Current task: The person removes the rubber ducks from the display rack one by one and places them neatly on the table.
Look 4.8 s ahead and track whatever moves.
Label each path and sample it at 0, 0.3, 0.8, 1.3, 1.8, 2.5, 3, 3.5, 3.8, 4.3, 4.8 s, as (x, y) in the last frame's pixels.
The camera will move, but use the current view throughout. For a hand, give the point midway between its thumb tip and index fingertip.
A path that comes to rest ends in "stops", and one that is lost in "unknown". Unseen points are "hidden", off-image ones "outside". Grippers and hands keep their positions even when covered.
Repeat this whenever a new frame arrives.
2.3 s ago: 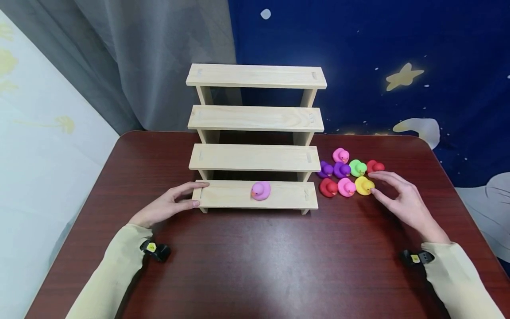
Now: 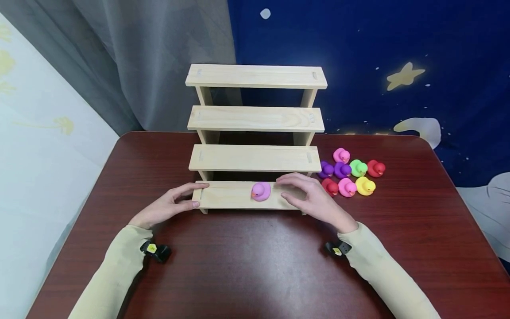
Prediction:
light purple rubber duck: (261, 191) (261, 191) (258, 191) (254, 193) (258, 195) (277, 195) (290, 195) (303, 196) (313, 197) (333, 194) (353, 193)
right hand: (275, 190) (266, 190) (256, 192) (247, 194) (254, 196) (273, 195) (287, 197) (301, 198) (311, 199) (331, 195) (352, 194)

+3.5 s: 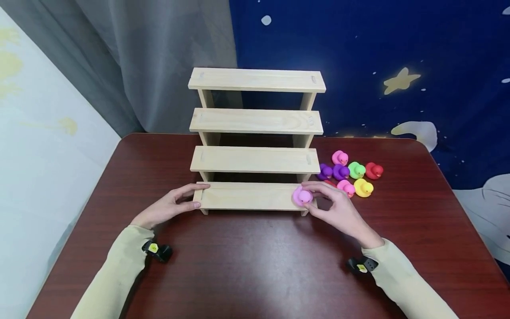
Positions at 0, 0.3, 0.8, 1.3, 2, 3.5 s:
light purple rubber duck: (302, 197) (312, 197) (332, 195) (352, 194) (368, 190) (383, 189)
right hand: (300, 199) (310, 200) (330, 196) (350, 195) (368, 191) (381, 189)

